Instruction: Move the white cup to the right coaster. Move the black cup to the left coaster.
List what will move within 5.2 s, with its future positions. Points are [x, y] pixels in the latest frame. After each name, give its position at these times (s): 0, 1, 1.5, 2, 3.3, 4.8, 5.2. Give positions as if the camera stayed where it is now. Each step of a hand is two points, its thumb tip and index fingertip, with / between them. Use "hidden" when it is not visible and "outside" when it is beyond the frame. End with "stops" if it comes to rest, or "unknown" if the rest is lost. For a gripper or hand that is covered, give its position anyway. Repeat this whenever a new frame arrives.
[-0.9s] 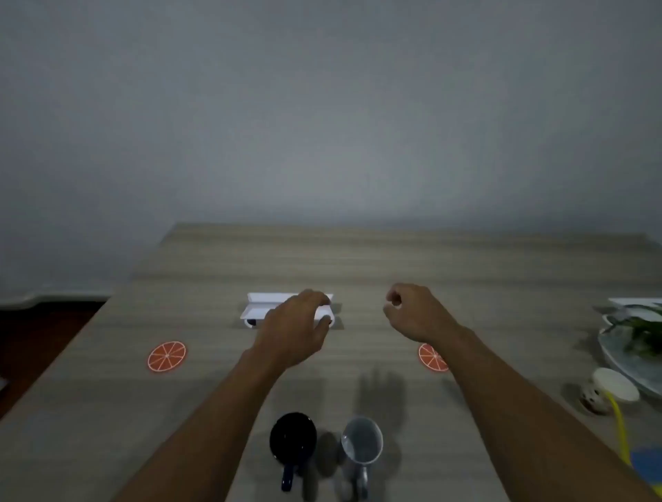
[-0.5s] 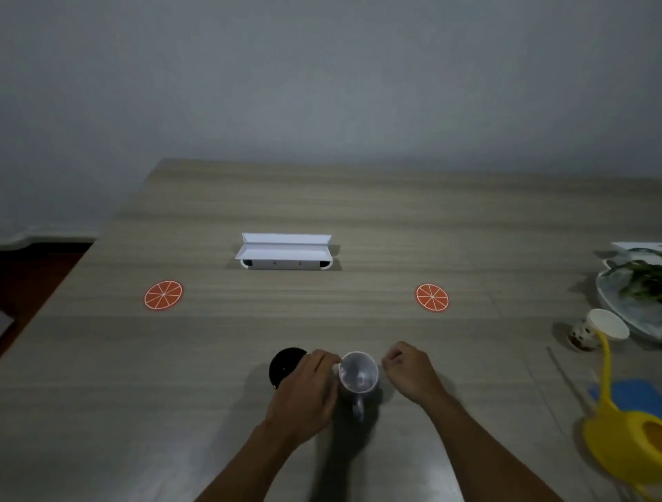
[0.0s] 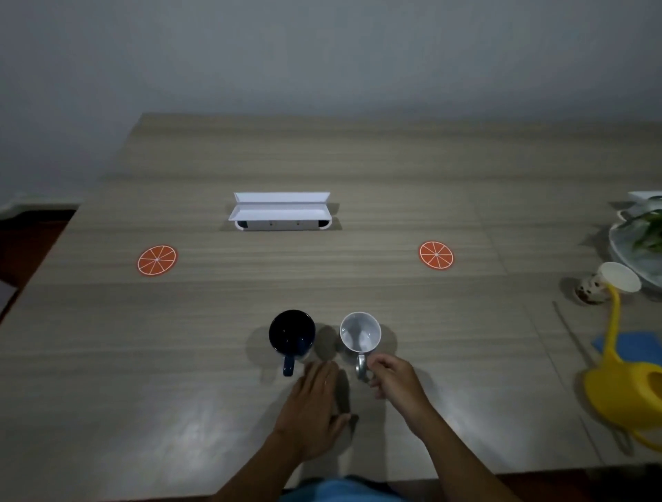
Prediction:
white cup: [360, 336] [424, 290] [440, 256] [454, 229] [449, 241] [445, 247] [445, 247]
left hand: [349, 411]/[334, 365] [393, 353]/[368, 306] [398, 338]/[367, 291] [398, 341]/[365, 297] [399, 339]/[366, 294] [294, 387]/[286, 370] [292, 371]/[293, 367]
right hand: [371, 363]/[364, 369] [426, 321]/[417, 327] [444, 285]/[434, 283] [454, 255]/[447, 252] [451, 257]/[443, 256] [332, 386]/[352, 343] [332, 386]/[352, 344]

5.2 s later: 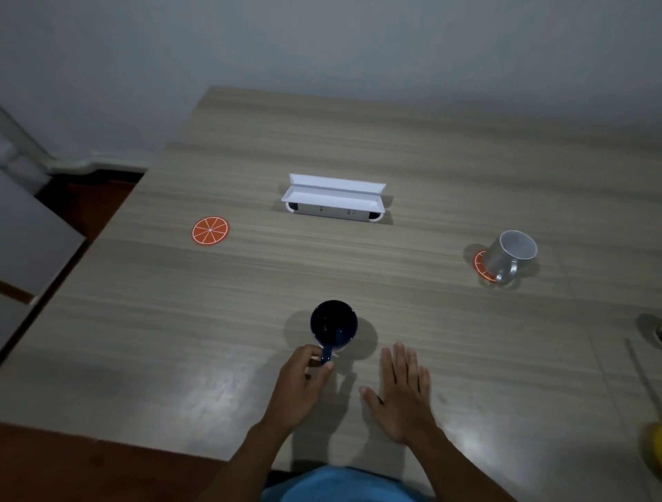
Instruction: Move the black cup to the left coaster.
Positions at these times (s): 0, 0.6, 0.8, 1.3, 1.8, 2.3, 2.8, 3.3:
black cup: [334, 326] [319, 315] [281, 294] [204, 240] [196, 207] stops
left hand: [330, 363]/[330, 359] [302, 338]/[308, 350] [266, 313]/[274, 326] [191, 258]/[200, 262] [187, 226]/[191, 227] [189, 227]/[195, 225] [187, 230]/[190, 230] [187, 228]/[186, 227]
right hand: [365, 385]/[390, 346] [341, 370]/[366, 334] [313, 351]/[337, 318] [255, 330]/[280, 296] [261, 328]/[282, 300] [266, 331]/[283, 302] stops

